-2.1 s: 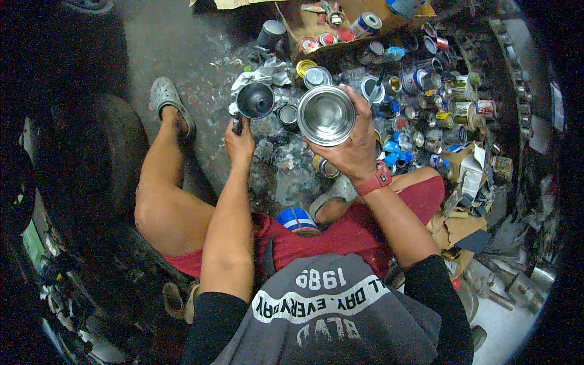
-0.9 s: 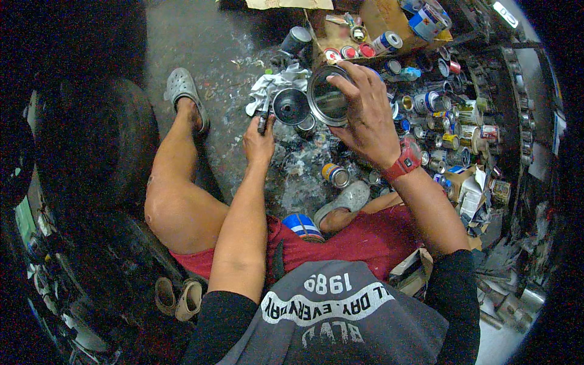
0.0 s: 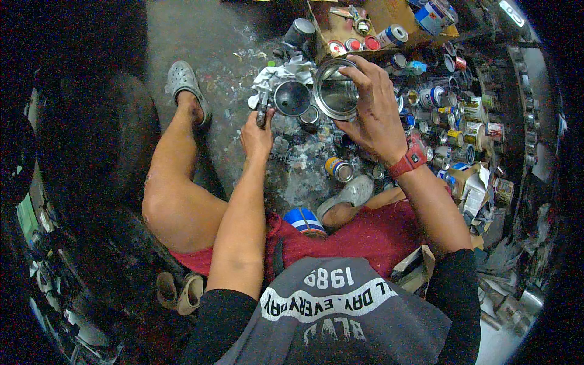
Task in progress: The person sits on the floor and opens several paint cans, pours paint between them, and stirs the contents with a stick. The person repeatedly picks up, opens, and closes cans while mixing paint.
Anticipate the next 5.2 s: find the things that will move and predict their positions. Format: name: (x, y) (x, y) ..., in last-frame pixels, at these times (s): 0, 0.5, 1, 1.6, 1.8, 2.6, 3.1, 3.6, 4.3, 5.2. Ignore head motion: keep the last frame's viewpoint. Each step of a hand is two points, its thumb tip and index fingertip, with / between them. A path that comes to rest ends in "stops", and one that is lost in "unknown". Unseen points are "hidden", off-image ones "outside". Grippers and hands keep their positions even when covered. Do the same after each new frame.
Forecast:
spray gun with open metal cup: (289, 99) (291, 101) (291, 102) (293, 100) (293, 100) (293, 98) (294, 98) (292, 98) (280, 96) (285, 112)
large open can with white, yellow and blue label: (340, 89) (342, 91) (346, 90) (345, 74) (344, 72) (345, 68) (346, 65) (335, 78) (340, 127) (317, 145)
left hand: (273, 109)/(261, 117) (275, 110)/(263, 116) (276, 110)/(263, 115) (277, 108)/(266, 112) (277, 108)/(266, 112) (277, 108)/(267, 113) (278, 108)/(267, 113) (277, 107)/(267, 112) (266, 108)/(260, 109) (281, 127)/(272, 132)
right hand: (342, 118)/(342, 68) (342, 121)/(343, 70) (338, 115)/(323, 78) (331, 93)/(303, 76) (328, 89)/(301, 71) (326, 87)/(301, 70) (323, 88)/(299, 71) (327, 92)/(309, 60) (322, 140)/(357, 115) (338, 165)/(347, 156)

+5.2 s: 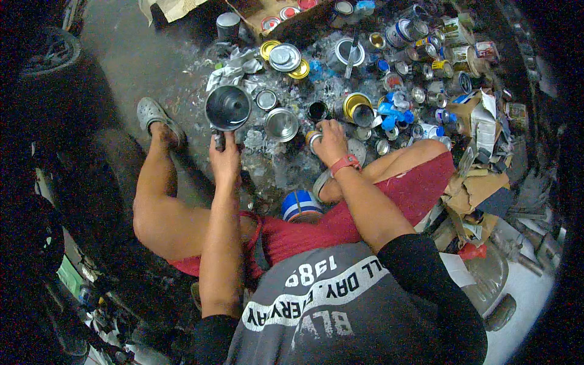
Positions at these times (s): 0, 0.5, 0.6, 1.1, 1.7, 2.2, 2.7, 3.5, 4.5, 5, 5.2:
spray gun with open metal cup: (227, 109) (230, 113) (229, 116) (240, 111) (242, 106) (242, 106) (233, 115) (256, 108) (245, 109) (248, 107) (239, 111)
large open can with white, yellow and blue label: (281, 125) (281, 125) (281, 125) (281, 125) (281, 125) (281, 125) (279, 119) (269, 92) (279, 102) (288, 123) (284, 122)
small can with orange and blue label: (315, 141) (314, 140) (313, 139) (313, 134) (312, 131) hidden hidden (302, 137) (302, 137) (309, 134) (310, 133)
left hand: (226, 125)/(226, 131) (232, 125)/(224, 132) (231, 128)/(223, 135) (239, 123)/(229, 131) (242, 120)/(234, 126) (243, 120)/(238, 125) (237, 126)/(233, 130) (255, 119)/(243, 121) (247, 122)/(242, 125) (246, 122)/(238, 125) (241, 127)/(230, 131)
right hand: (313, 136)/(319, 124) (316, 153)/(319, 131) (316, 153)/(318, 130) (315, 150)/(320, 127) (314, 146)/(321, 124) (290, 149)/(294, 111) (280, 140)/(288, 96) (275, 104)/(248, 78) (283, 121)/(288, 77) (290, 140)/(291, 104) (283, 138)/(295, 102)

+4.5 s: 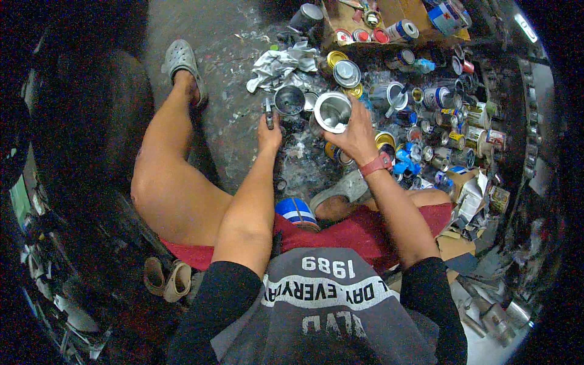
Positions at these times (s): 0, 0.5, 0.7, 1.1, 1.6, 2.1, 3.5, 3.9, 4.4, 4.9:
large open can with white, yellow and blue label: (333, 112) (321, 133) stops
long flat metal stirring stick: hidden hidden hidden (407, 197) (407, 197) (407, 197) (407, 197) (397, 197) (386, 196) (477, 214)
left hand: (277, 114)/(267, 114) (274, 113)/(261, 112) (265, 116)/(250, 114) (272, 115)/(254, 112) (275, 139)/(259, 128) (333, 160)/(347, 146) (330, 155)/(342, 147) (331, 154)/(344, 145) (326, 158)/(333, 140) (325, 163)/(338, 142)
right hand: (327, 131)/(351, 94) (315, 149)/(333, 118) (313, 146)/(339, 118) (334, 165)/(350, 146) (332, 161)/(346, 143) (335, 159)/(342, 143) (366, 174)/(367, 166) (430, 217)/(431, 216) (365, 212)/(369, 212) (491, 237)/(491, 234)

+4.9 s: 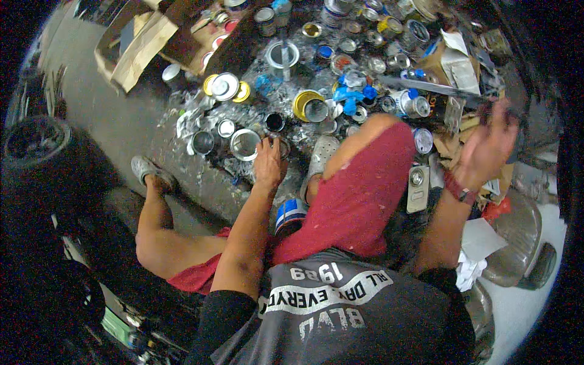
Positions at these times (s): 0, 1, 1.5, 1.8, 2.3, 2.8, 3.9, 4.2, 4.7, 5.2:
small can with orange and blue label: (278, 148) (280, 154) (278, 153) (281, 153) (284, 156) (278, 144) (215, 126) stops
small round metal can lid: hidden (282, 152) (282, 152) (282, 152) (281, 155) (254, 154) (239, 168) stops
long flat metal stirring stick: (443, 90) (340, 145) (337, 141) (332, 146) hidden hidden (237, 103) (236, 102) (234, 99) (233, 98)
left hand: (280, 160)/(274, 136) (276, 162)/(276, 143) (279, 158)/(276, 143) (277, 161)/(273, 145) (289, 166)/(275, 150) (269, 148)/(243, 144) (235, 157)/(238, 164) stops
right hand: (491, 102)/(491, 97) (294, 146)/(301, 147) (292, 148)/(301, 147) (300, 152)/(293, 135) (294, 162)/(275, 145) (280, 156)/(273, 134) (229, 136)/(211, 116) (227, 136)/(212, 116) stops

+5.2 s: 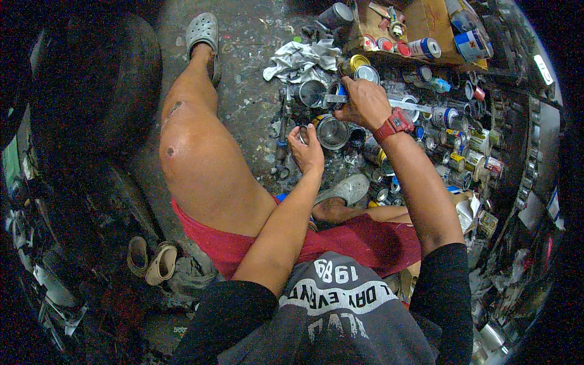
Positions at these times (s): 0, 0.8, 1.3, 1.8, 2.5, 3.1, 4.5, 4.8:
small can with orange and blue label: (345, 95) (346, 94) (346, 95) (382, 149) (357, 170) (351, 160) stops
small round metal can lid: (303, 135) (298, 127) (297, 126) (380, 146) hidden hidden (355, 164) (355, 164)
long flat metal stirring stick: (380, 103) (380, 102) (376, 100) hidden hidden hidden hidden (446, 150)
left hand: (311, 124)/(298, 128) (300, 115)/(293, 121) (302, 114)/(297, 120) (383, 155)/(387, 128) (352, 177)/(368, 161) (351, 186)/(364, 161) (324, 137)/(314, 107) (306, 136)/(296, 114)
right hand: (341, 112)/(349, 86) (341, 112)/(347, 86) (343, 113)/(357, 84) (371, 158)/(383, 134) (391, 179)/(400, 156) (423, 158)/(426, 146) (392, 152)/(402, 148) (442, 145)/(445, 139)

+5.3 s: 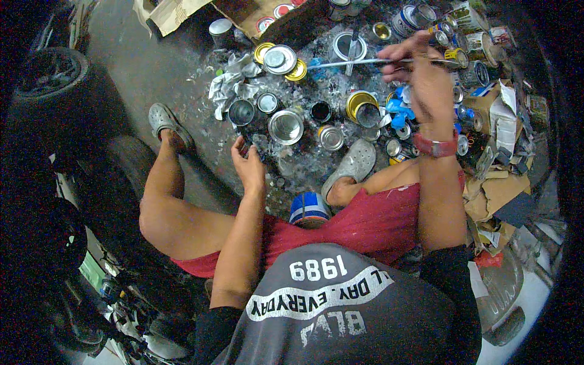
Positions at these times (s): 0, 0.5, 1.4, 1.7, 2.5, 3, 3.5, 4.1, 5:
spray gun with open metal cup: (241, 113) (241, 113) (241, 113) (241, 113) (241, 113) (259, 108) (261, 129) stops
long flat metal stirring stick: (376, 62) (254, 89) (239, 110) (238, 114) (240, 110) (247, 102) (250, 119) (254, 134) (253, 134)
left hand: (252, 146)/(240, 136) (266, 152)/(257, 136) (300, 186)/(298, 175) (298, 185)/(299, 175) (293, 180)/(292, 172) (264, 129)/(245, 129) (263, 149)/(250, 142) (267, 152)/(254, 145) (267, 151)/(254, 143)
right hand: (416, 31)/(389, 54) (245, 89)/(255, 90) (237, 113)/(236, 107) (237, 119)/(235, 113) (242, 116)/(240, 111) (246, 107)/(246, 103) (250, 123)/(248, 119) (261, 137)/(253, 134) (262, 135)/(253, 133)

